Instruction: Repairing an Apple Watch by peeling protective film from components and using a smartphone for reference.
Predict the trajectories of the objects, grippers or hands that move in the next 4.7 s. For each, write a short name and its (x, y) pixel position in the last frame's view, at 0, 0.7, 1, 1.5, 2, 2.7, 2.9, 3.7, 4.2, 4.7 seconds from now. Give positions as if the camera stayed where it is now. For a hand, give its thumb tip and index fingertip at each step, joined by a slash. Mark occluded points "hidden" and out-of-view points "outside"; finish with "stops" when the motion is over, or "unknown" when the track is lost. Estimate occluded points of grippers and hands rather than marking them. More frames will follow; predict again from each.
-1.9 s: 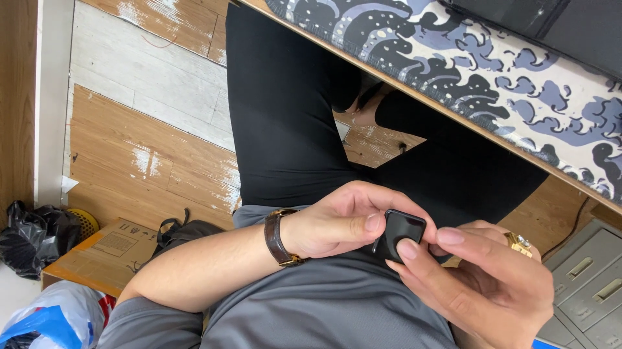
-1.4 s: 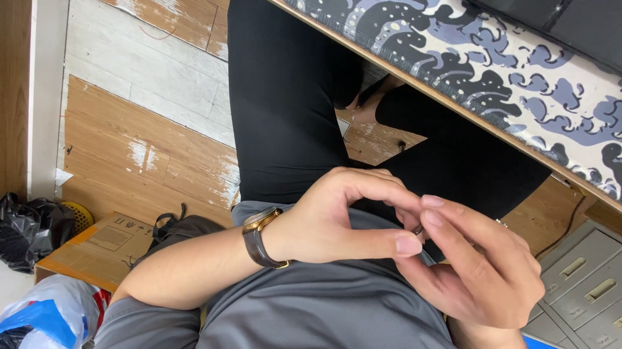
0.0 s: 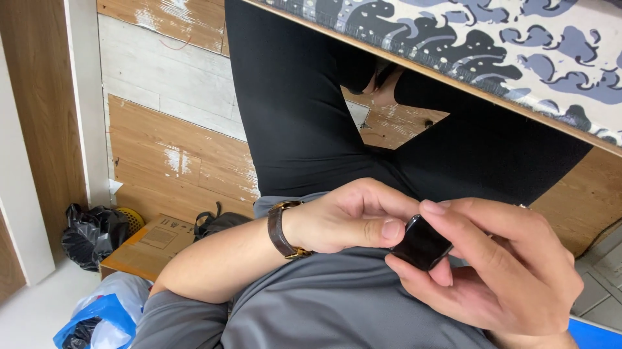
black Apple Watch display: (421, 243) (426, 244) (431, 248) (433, 252) (433, 254) (452, 244) (449, 233) stops
left hand: (398, 234)/(443, 251) (403, 236)/(452, 233) (410, 246)/(460, 229) (411, 253)/(461, 230) (410, 257)/(462, 238) (449, 260)/(459, 209) (433, 264)/(450, 201) (455, 254)/(452, 207) (463, 260)/(457, 209) (473, 269)/(455, 207)
right hand: (398, 248)/(434, 209) (396, 247)/(432, 212) (395, 250)/(440, 216) (396, 255)/(444, 221) (396, 260)/(443, 219) (460, 226)/(496, 192) (505, 239)/(479, 200) (477, 236)/(454, 227) (479, 235)/(458, 233) (481, 231)/(457, 224)

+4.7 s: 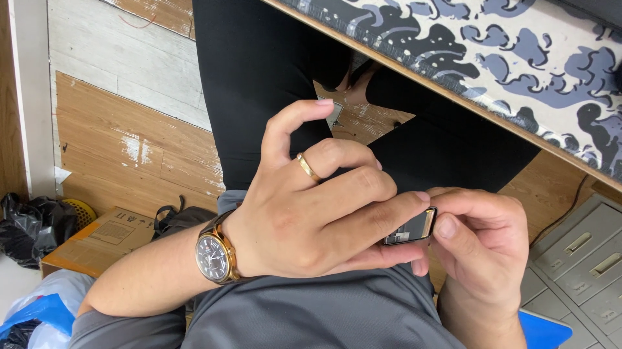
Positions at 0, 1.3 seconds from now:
black Apple Watch display: (410, 227) (401, 216)
left hand: (430, 257)/(416, 197) (424, 239)/(407, 182)
right hand: (440, 222)/(419, 215) (429, 210)/(412, 205)

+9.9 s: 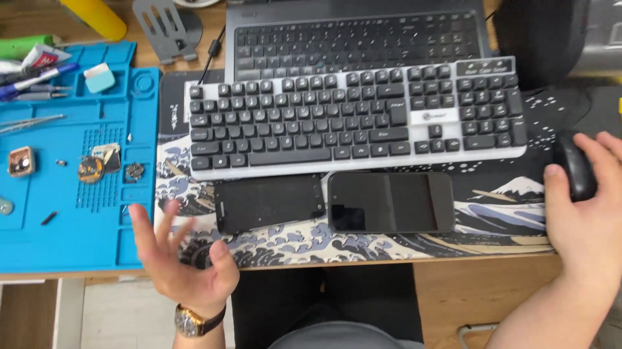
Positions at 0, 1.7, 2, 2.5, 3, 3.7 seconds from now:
left hand: (214, 246)/(159, 233) (326, 161)/(252, 63) (328, 153)/(290, 59) (330, 162)/(281, 56) (328, 160)/(286, 59) (323, 160)/(292, 72)
right hand: (558, 171)/(576, 142) (559, 160)/(573, 170) (557, 163)/(578, 132) stops

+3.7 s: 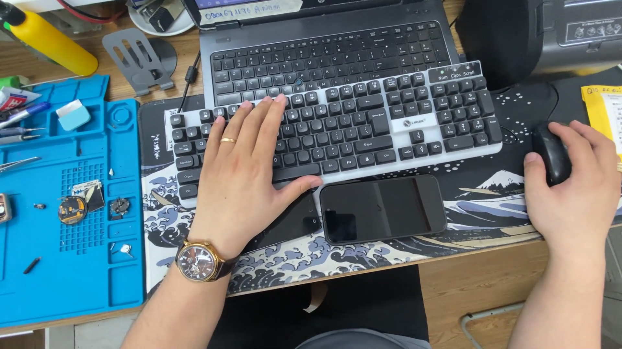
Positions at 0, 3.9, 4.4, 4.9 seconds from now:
black wired computer mouse: (551, 153) (577, 161) stops
right hand: (536, 155)/(555, 126) (578, 247)/(553, 224) (457, 308)/(452, 254) (466, 288)/(464, 265)

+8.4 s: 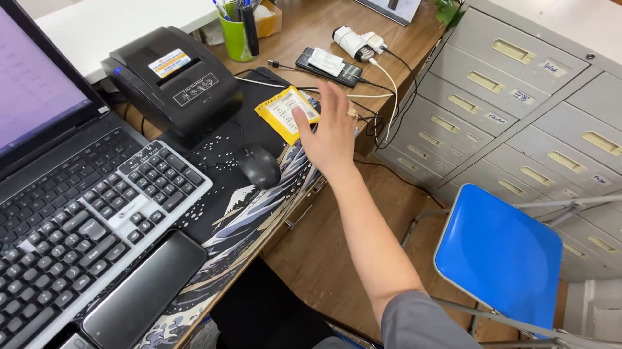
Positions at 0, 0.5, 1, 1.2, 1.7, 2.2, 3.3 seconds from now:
yellow packet with white label: (287, 113) (290, 104) (290, 112) (260, 121) hidden hidden hidden
smartphone in dark case: (144, 291) (144, 291) (144, 291) (144, 291) (144, 291) (146, 298) outside
right hand: (294, 111)/(315, 85) (293, 119)/(310, 95) (302, 120)/(317, 90) (260, 147)/(266, 122) (209, 274)/(199, 244) (187, 308)/(163, 248) outside/(208, 324)

